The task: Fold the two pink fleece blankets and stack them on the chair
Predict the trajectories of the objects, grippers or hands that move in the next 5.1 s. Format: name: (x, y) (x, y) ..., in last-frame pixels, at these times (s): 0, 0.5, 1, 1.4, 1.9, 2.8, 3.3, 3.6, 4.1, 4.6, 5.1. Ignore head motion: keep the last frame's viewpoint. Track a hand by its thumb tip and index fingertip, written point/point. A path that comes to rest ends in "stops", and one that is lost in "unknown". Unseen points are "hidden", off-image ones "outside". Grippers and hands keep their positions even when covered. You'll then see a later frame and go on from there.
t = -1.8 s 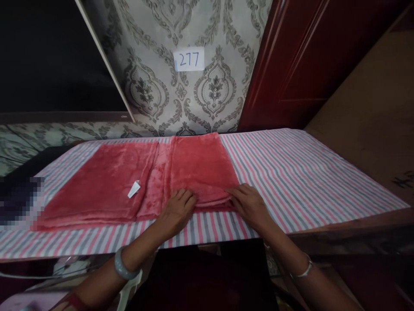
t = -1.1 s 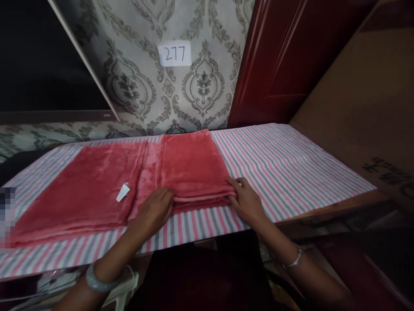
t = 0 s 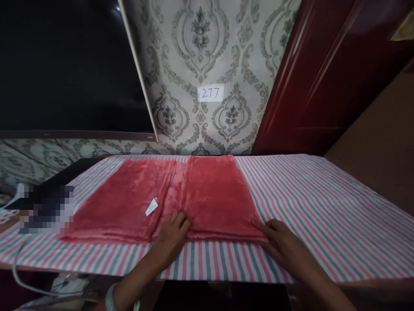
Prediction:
left hand: (181, 228)/(192, 224) (180, 235)/(189, 231) (186, 194)/(188, 183) (188, 163)/(186, 163) (189, 160)/(186, 156) (186, 187)/(181, 170) (185, 208)/(176, 187) (178, 216)/(177, 196) (171, 221)/(171, 227) (182, 206)/(184, 192) (192, 189)/(186, 179)
right hand: (264, 237)/(252, 221) (215, 218)/(210, 199) (189, 221)/(184, 197) (189, 221)/(184, 198) (190, 221)/(183, 201) (212, 203)/(211, 185) (214, 225)/(209, 202) (214, 233)/(209, 210) (211, 229)/(206, 233) (220, 199)/(216, 188) (213, 207)/(212, 190)

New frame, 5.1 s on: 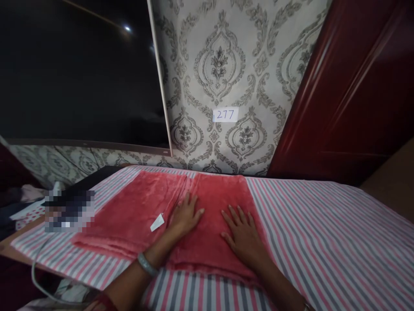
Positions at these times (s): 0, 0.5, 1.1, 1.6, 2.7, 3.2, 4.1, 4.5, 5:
left hand: (201, 208)/(196, 195) (200, 175)/(195, 174) (196, 177)/(193, 178) (199, 176)/(193, 173) (214, 198)/(205, 187) (174, 225)/(173, 214) (157, 249)/(166, 244) (151, 245)/(156, 222) (108, 213)/(111, 205)
right hand: (222, 231)/(221, 211) (216, 199)/(217, 185) (221, 190)/(225, 182) (235, 180)/(236, 172) (225, 207)/(227, 194) (216, 207)/(214, 198) (183, 182)/(182, 175) (165, 191)/(168, 178) (163, 199)/(164, 187)

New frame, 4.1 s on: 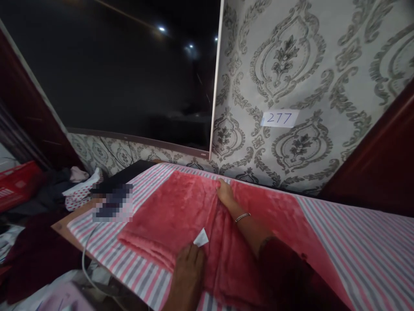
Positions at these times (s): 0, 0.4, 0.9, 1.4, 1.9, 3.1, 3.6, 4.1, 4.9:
pink fleece blanket: (220, 233) (221, 234) (221, 234) (214, 229) (208, 225) (251, 235) (255, 236) (264, 241) (247, 253)
left hand: (196, 261)/(205, 257) (193, 257)/(200, 232) (151, 211)/(151, 203) (139, 224)/(133, 216) (136, 230)/(129, 224) (298, 300)/(305, 284) outside (229, 200)/(217, 195) (196, 229)/(190, 223)
right hand: (219, 187)/(216, 180) (201, 195)/(203, 181) (200, 203)/(199, 191) (180, 180)/(168, 175) (171, 182)/(164, 182) (307, 204)/(297, 196) (306, 204)/(298, 191) (342, 254)/(322, 239) outside/(309, 280)

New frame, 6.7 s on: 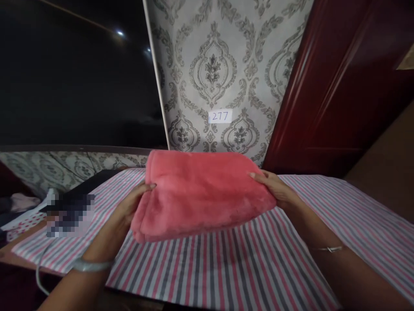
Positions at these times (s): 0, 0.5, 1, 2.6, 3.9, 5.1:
pink fleece blanket: (204, 192) (208, 211) (210, 210) stops
left hand: (156, 187)/(155, 186) (172, 188)/(169, 192) (178, 175)/(173, 173) (173, 190)/(169, 197) (161, 231)/(158, 231) unknown
right hand: (247, 176)/(244, 177) (250, 193)/(249, 200) (239, 179)/(241, 183) (251, 193)/(249, 200) (269, 239)/(270, 240) (265, 235)/(266, 235)

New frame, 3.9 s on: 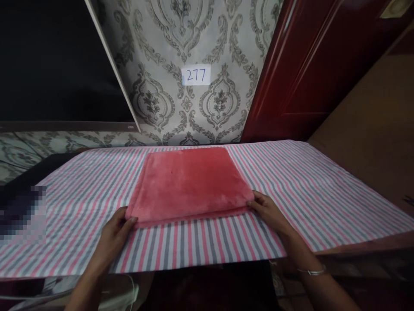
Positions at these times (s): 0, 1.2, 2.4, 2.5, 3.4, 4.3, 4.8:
pink fleece blanket: (190, 183) (191, 184) (186, 198) stops
right hand: (246, 202)/(246, 202) (243, 199)/(243, 199) (215, 178)/(218, 161) (202, 168)/(205, 155) (198, 174)/(203, 163) (207, 187)/(209, 171) (206, 193)/(207, 176)

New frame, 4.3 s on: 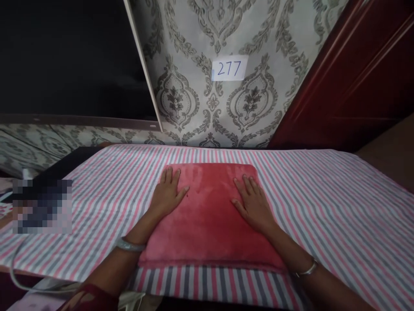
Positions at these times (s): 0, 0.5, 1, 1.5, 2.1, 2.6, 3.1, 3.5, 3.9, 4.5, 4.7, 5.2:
pink fleece blanket: (211, 213) (211, 213) (211, 213) (211, 213) (213, 211) (220, 232) (212, 221) (214, 221) (212, 196) (213, 201) stops
left hand: (188, 187)/(178, 171) (190, 201)/(185, 181) (199, 243)/(197, 212) (187, 257)/(191, 228) (142, 244)/(160, 231) (156, 159)/(161, 142) (175, 165)/(173, 171) (172, 169)/(171, 172) unknown
right hand: (232, 198)/(235, 180) (233, 208)/(234, 187) (232, 238)/(231, 209) (249, 258)/(240, 230) (291, 248)/(271, 229) (282, 153)/(274, 142) (248, 166)/(247, 168) (253, 171)/(252, 173) (254, 151)/(254, 150) (222, 158)/(223, 157) (223, 162)/(223, 160) (224, 163)/(225, 159)

